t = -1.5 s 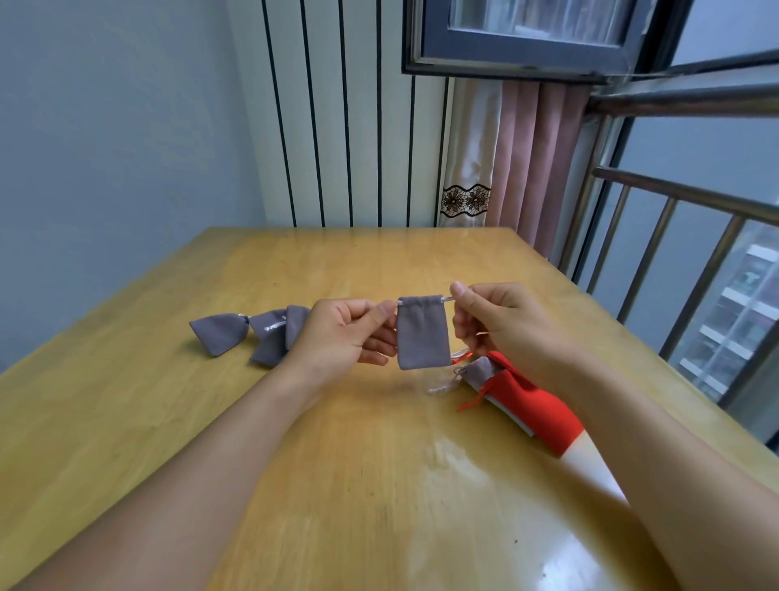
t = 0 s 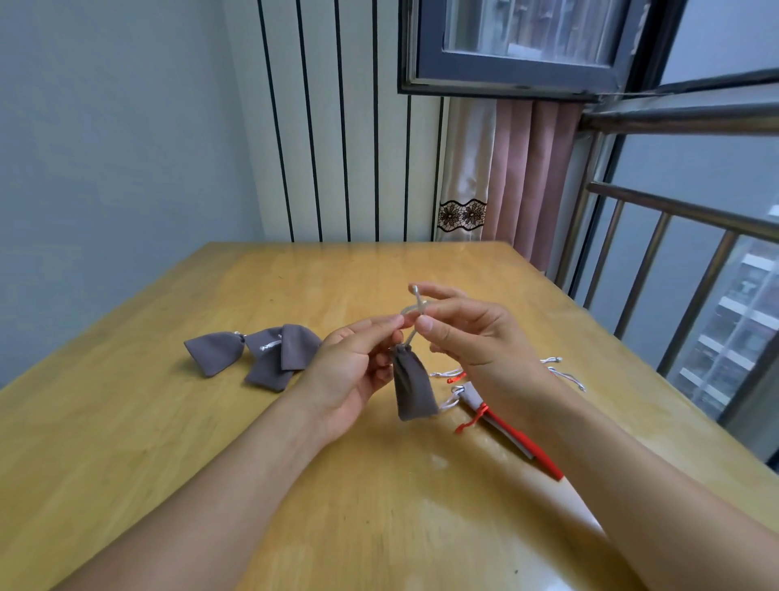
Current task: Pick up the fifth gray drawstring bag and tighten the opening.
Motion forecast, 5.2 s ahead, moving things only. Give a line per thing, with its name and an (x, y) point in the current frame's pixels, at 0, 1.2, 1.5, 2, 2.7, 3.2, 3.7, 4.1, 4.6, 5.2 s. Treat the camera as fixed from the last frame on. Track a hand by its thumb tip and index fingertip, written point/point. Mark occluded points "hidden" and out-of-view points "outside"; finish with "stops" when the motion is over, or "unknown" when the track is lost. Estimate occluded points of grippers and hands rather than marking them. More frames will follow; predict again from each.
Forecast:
small dark gray drawstring bag: (414, 386) (423, 378) (427, 382) (432, 390) (415, 345) (408, 315) (406, 353) (405, 352) (391, 376) (417, 417)
left hand: (401, 321)/(414, 324) (404, 320)/(416, 325) (406, 322)/(420, 324) (419, 334)/(424, 328) (368, 298)/(379, 301) (366, 302)/(369, 314) (403, 358)/(402, 337) (405, 356)/(396, 380) (406, 337)/(417, 356) (416, 371)/(423, 377)
right hand: (419, 326)/(413, 324) (416, 338)/(416, 333) (416, 344)/(416, 337) (420, 340)/(411, 334) (442, 318)/(442, 300) (442, 328)/(439, 309) (415, 379)/(414, 359) (422, 356)/(419, 345) (412, 356)/(422, 367) (416, 372)/(422, 367)

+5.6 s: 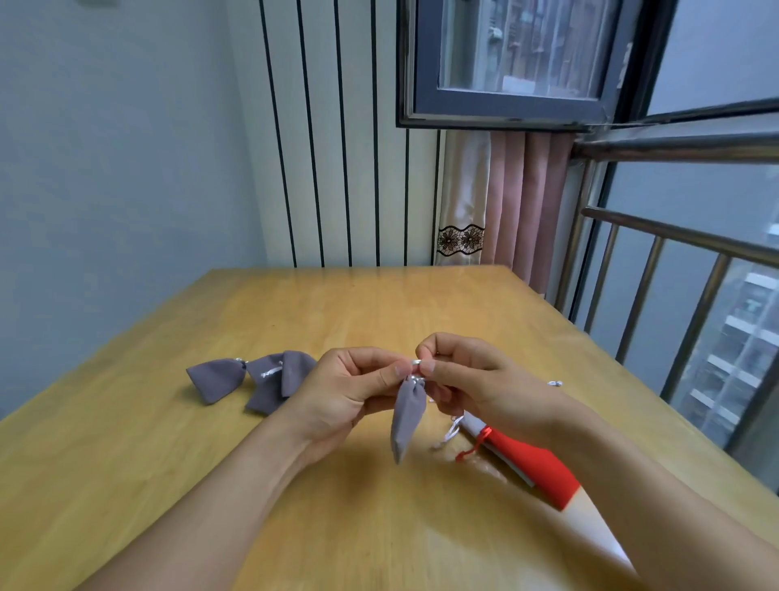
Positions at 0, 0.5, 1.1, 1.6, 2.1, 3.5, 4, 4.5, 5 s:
small dark gray drawstring bag: (408, 417) (404, 411) (452, 429) (420, 419) (408, 418) (415, 414) (418, 383) (418, 384) (326, 350)
left hand: (407, 369)/(418, 372) (402, 370)/(396, 346) (430, 388)/(425, 360) (419, 370)/(422, 368) (409, 367)/(418, 362) (421, 378)/(427, 363) (385, 340)/(390, 341) (383, 338)/(398, 347) (324, 353)/(323, 357)
right hand: (420, 368)/(428, 376) (432, 377)/(429, 377) (422, 376)/(429, 384) (412, 373)/(413, 382) (405, 373)/(410, 379) (419, 378)/(419, 385) (422, 354)/(423, 355) (427, 347)/(429, 356) (466, 384)/(446, 372)

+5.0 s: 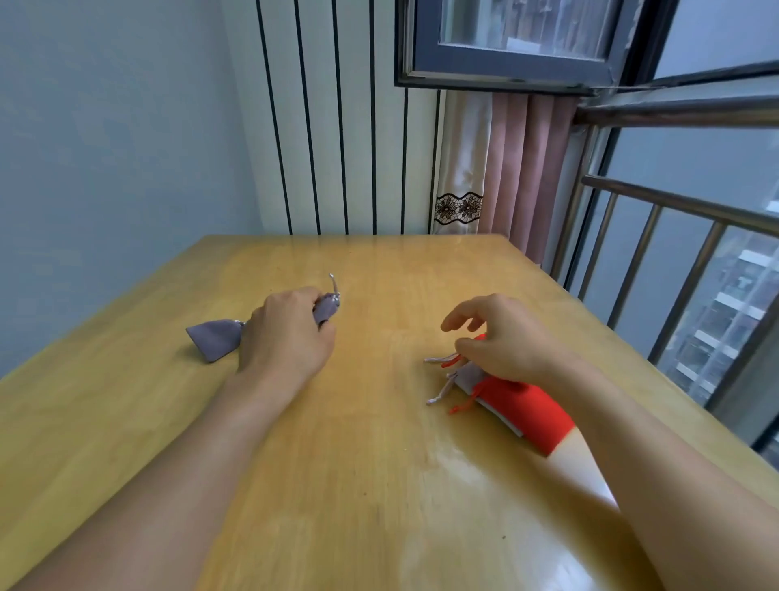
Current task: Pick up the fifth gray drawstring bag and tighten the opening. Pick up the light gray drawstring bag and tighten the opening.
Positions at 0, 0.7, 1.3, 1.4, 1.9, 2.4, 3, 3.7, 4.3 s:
small dark gray drawstring bag: (324, 310) (297, 362) stops
light gray drawstring bag: (475, 383) (445, 392) (421, 367) (406, 370) (396, 361) (358, 327) (416, 345) (417, 327) (405, 338)
red drawstring bag: (528, 412) (485, 400) (467, 389) (442, 389) (432, 388) (433, 357) (421, 353) stops
red drawstring bag: (480, 342) (467, 333) (459, 349) (451, 341) (453, 349) (467, 337) (471, 347) stops
gray drawstring bag: hidden (521, 393) (495, 410) (485, 385) (474, 392) (470, 369) stops
left hand: (322, 313)/(321, 317) (450, 353)/(438, 350) (403, 343)/(407, 346) (393, 338)/(397, 340) (381, 328)/(389, 321) (324, 299)/(342, 289) (391, 310)/(389, 294) (355, 275)/(364, 303) (371, 279)/(384, 276)
right hand: (461, 344)/(442, 333) (429, 338)/(426, 341) (439, 367)/(416, 340) (445, 356)/(418, 338) (424, 382)/(417, 350) (458, 355)/(458, 343) (438, 291)/(431, 303) (479, 266)/(488, 293) (463, 266)/(465, 287)

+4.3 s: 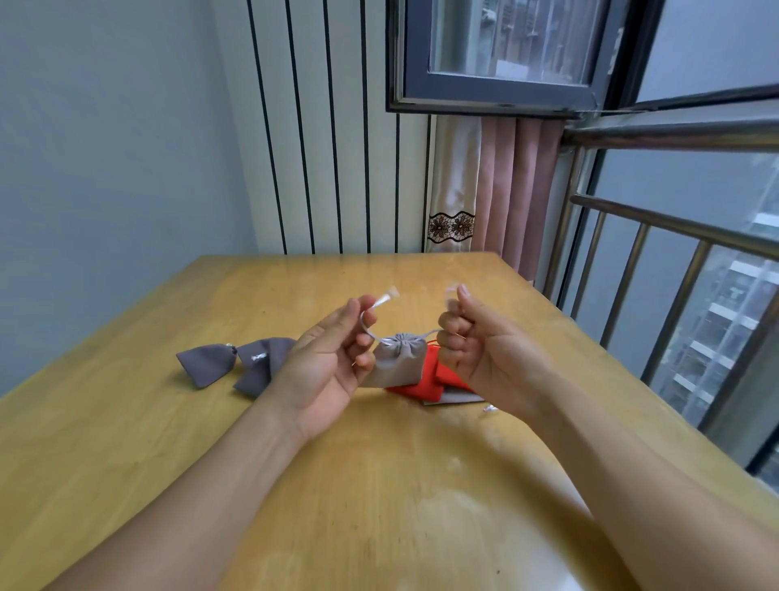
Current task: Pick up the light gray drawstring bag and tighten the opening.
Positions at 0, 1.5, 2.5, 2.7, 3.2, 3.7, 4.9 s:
light gray drawstring bag: (397, 363) (414, 417) (372, 411) (383, 417) (388, 436) (395, 344) (387, 399)
left hand: (362, 306)/(375, 302) (389, 322)/(407, 338) (392, 324)/(402, 320) (416, 345)/(426, 338) (421, 350)/(431, 352) (342, 295)/(352, 329) (393, 328)/(402, 352)
right hand: (453, 291)/(455, 312) (424, 329)/(415, 317) (410, 318)/(396, 352) (411, 325)/(409, 352) (414, 340)/(393, 352) (447, 309)/(455, 319) (407, 350)/(428, 377)

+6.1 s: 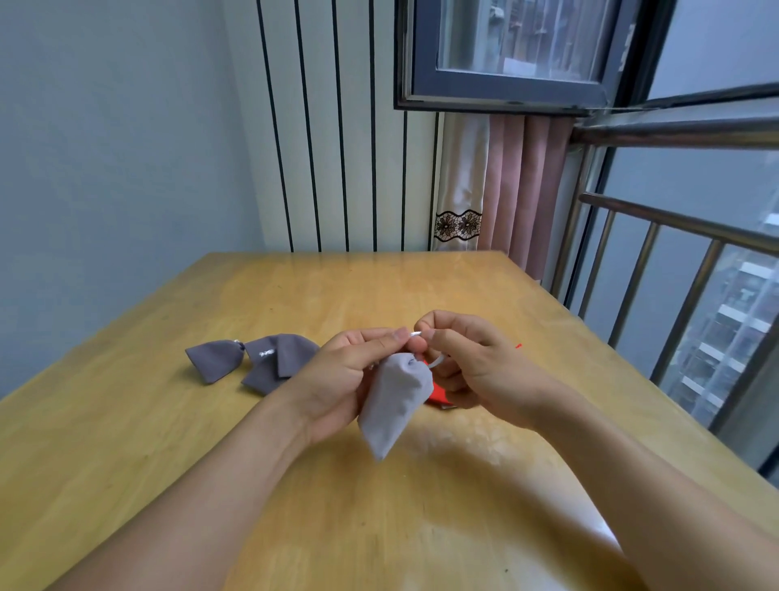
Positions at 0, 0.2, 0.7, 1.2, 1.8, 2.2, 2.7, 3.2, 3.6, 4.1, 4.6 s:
light gray drawstring bag: (394, 401) (399, 394) (392, 399) (397, 384) (398, 437) (421, 397) (404, 401) (404, 389) (416, 402) (412, 403) (413, 394)
left hand: (412, 332)/(428, 351) (410, 327)/(428, 338) (406, 326)/(424, 337) (396, 326)/(394, 312) (428, 375)/(427, 329) (417, 342)/(419, 332) (406, 338)/(413, 336) (403, 337)/(407, 327) (412, 351)/(420, 340) (416, 353)/(419, 348) (409, 350)/(413, 348)
right hand: (423, 332)/(433, 351) (425, 334)/(425, 345) (422, 328)/(426, 339) (426, 334)/(417, 326) (418, 349)/(417, 349) (418, 338)/(424, 355) (409, 358)/(407, 365) (414, 344)/(406, 359) (417, 337)/(422, 362) (416, 349)/(423, 366) (415, 346)/(409, 361)

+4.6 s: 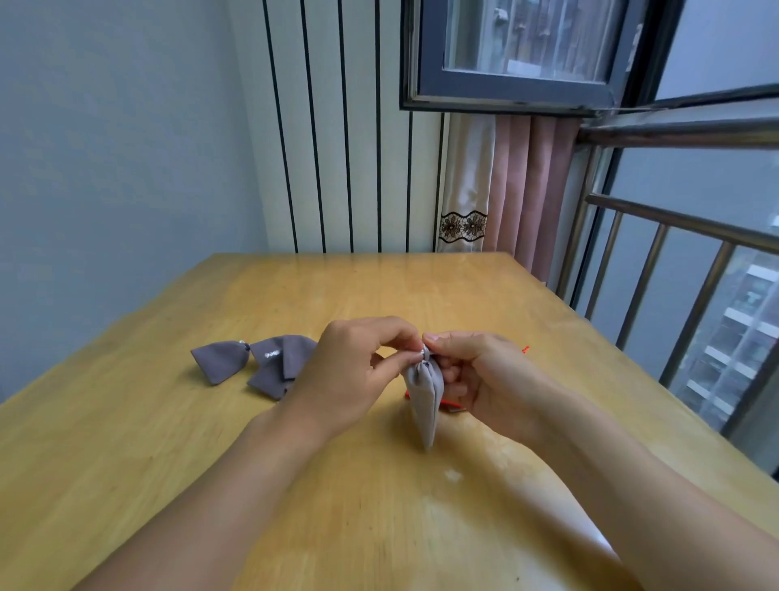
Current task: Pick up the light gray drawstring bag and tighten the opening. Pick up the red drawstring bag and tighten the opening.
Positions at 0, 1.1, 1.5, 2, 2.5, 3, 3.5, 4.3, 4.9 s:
light gray drawstring bag: (425, 397) (419, 388) (416, 363) (295, 372) stops
red drawstring bag: (450, 402) (450, 402) (450, 402) (450, 402) (448, 387) (421, 338) (434, 360) (430, 356) (415, 377)
red drawstring bag: (477, 378) (477, 378) (477, 378) (474, 365) (499, 331) (483, 357) (483, 388) stops
left hand: (417, 352)/(421, 350) (390, 335)/(389, 340) (382, 336)/(378, 320) (275, 318)/(271, 292) (442, 415)/(440, 388) (391, 333)/(397, 339) (383, 320)/(409, 327) (358, 306)/(392, 305) (392, 320)/(402, 299)
right hand: (422, 348)/(417, 363) (436, 342)/(437, 354) (452, 306)/(437, 325) (448, 378)/(465, 346) (515, 335)/(493, 312) (485, 371)/(470, 350) (451, 333)/(438, 339) (468, 298)/(474, 312) (451, 312)/(445, 315)

